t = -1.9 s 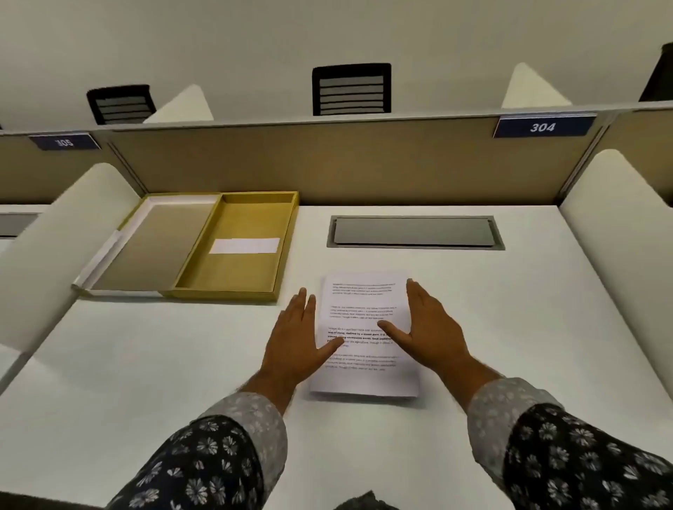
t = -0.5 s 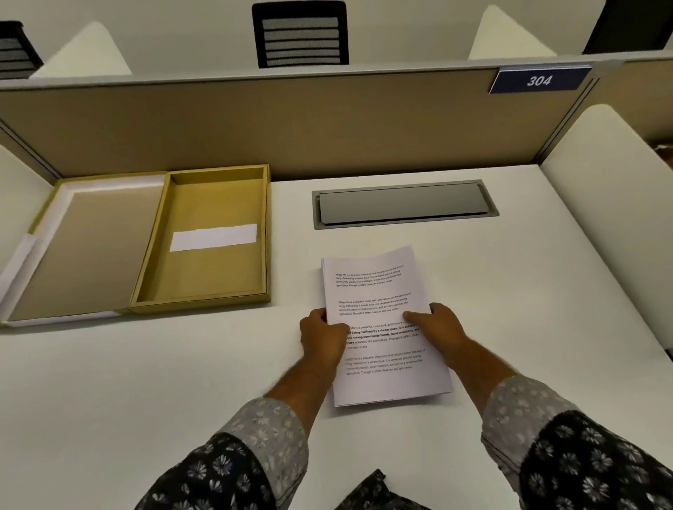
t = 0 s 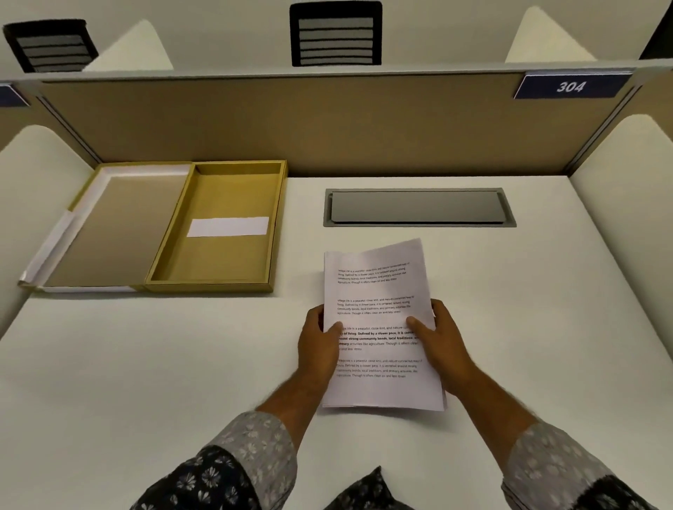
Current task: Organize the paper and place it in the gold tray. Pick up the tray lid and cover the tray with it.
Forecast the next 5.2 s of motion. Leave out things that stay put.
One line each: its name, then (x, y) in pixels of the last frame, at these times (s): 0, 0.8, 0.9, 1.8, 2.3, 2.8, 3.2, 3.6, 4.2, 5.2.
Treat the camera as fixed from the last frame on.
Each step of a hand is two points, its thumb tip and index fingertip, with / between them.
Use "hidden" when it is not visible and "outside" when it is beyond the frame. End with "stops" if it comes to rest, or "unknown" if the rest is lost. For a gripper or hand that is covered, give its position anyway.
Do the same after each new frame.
stack of printed white paper: (380, 325) (397, 303) (397, 313) (382, 313) (359, 291) (251, 235) (224, 227) stops
left hand: (338, 322)/(331, 307) (347, 314)/(338, 304) (348, 323)/(340, 312) (357, 350)/(350, 331) (330, 348)/(327, 327) (217, 287)/(222, 268) (195, 263)/(199, 250) (197, 260)/(197, 251) (196, 256)/(188, 242) (104, 322)/(88, 319)
right hand: (410, 317)/(415, 304) (440, 311)/(444, 282) (441, 319)/(444, 289) (420, 346)/(414, 329) (393, 338)/(392, 316) (284, 276)/(291, 260) (241, 250)/(251, 243) (239, 255)/(256, 246) (237, 263)/(256, 244) (185, 305)/(194, 278)

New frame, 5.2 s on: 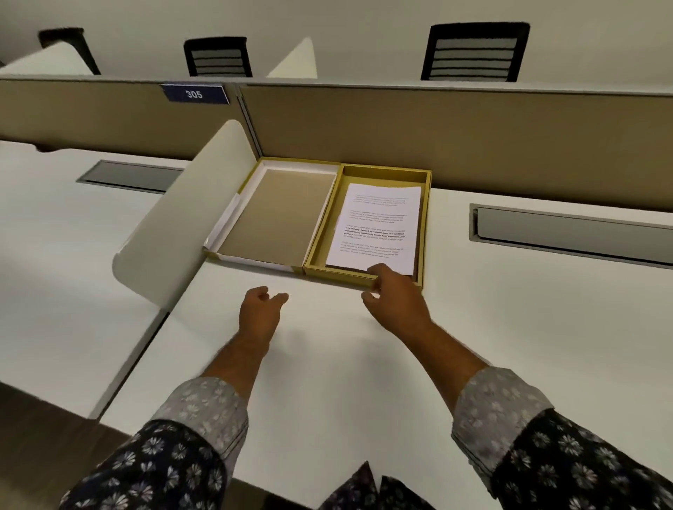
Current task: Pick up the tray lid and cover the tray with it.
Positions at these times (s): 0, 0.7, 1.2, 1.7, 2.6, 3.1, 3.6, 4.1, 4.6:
gold tray lid with white panel: (277, 215) (277, 215) (272, 213) (264, 196) (289, 175) (306, 184) (340, 197) (372, 211) (373, 216)
left hand: (283, 294)/(264, 289) (212, 249)/(216, 259) (207, 242)/(208, 246) (209, 215)/(190, 212) (248, 234)/(258, 241) (269, 261)/(285, 267) (282, 251)/(290, 255) (313, 250)/(311, 254) (314, 251)/(316, 259)
right hand: (363, 292)/(369, 269) (286, 287)/(291, 260) (293, 272)/(293, 272) (282, 269)/(293, 259) (265, 172)/(274, 172) (292, 172)/(292, 172) (381, 223)/(378, 233) (415, 256)/(429, 255) (414, 256)/(427, 250)

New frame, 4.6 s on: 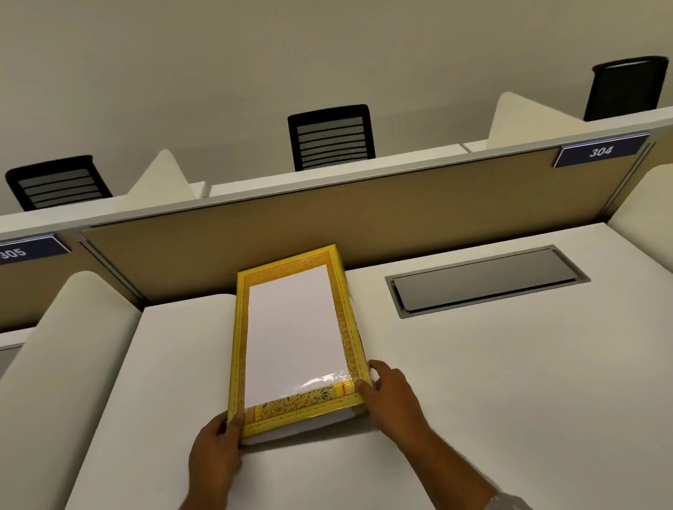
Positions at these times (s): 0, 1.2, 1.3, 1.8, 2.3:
left hand: (235, 410)/(242, 416) (267, 395)/(232, 370) (272, 377)/(241, 349) (278, 353)/(254, 329) (296, 411)/(281, 387)
right hand: (357, 376)/(367, 358) (347, 356)/(354, 323) (336, 341)/(346, 310) (332, 326)/(342, 301) (361, 387)/(360, 355)

